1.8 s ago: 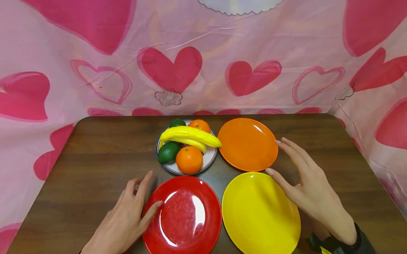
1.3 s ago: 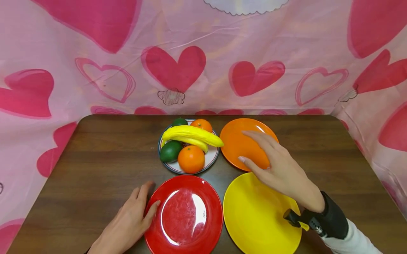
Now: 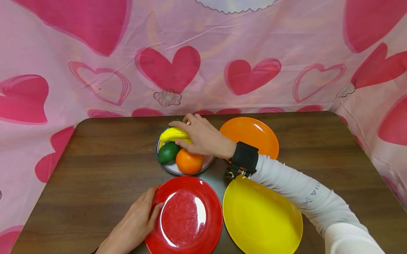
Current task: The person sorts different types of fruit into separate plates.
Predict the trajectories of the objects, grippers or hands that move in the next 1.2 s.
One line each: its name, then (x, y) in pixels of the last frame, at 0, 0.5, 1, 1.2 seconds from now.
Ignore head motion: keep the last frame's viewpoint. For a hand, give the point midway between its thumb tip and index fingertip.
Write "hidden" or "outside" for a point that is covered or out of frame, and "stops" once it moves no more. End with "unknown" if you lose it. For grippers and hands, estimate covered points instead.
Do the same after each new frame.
right hand: (170, 134) (172, 133) (171, 124) (170, 128)

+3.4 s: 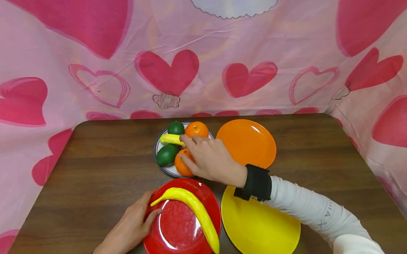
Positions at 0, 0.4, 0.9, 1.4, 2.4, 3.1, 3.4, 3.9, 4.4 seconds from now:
shorter yellow banana: (179, 140) (179, 140) (179, 139) (179, 135) (174, 145) (176, 205) (177, 211) (181, 210) (184, 214)
right hand: (177, 150) (170, 138) (172, 140) (172, 137) (156, 142) (161, 205) (164, 213) (169, 210) (170, 212)

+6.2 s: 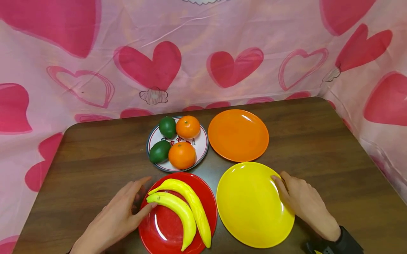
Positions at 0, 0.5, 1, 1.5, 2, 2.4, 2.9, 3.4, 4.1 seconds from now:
large orange: (182, 155) (182, 155) (182, 155) (187, 153) (192, 152) (211, 155) (241, 173) (262, 190) (265, 202)
left hand: (151, 195) (171, 156) (189, 151) (194, 153) (199, 153) (220, 159) (253, 181) (273, 200) (275, 216)

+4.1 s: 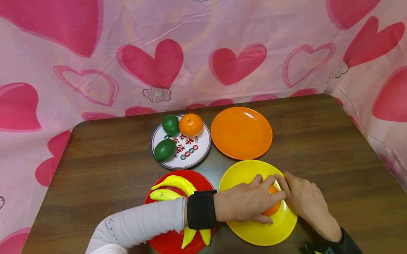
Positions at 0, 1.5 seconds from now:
left hand: (277, 215) (204, 120)

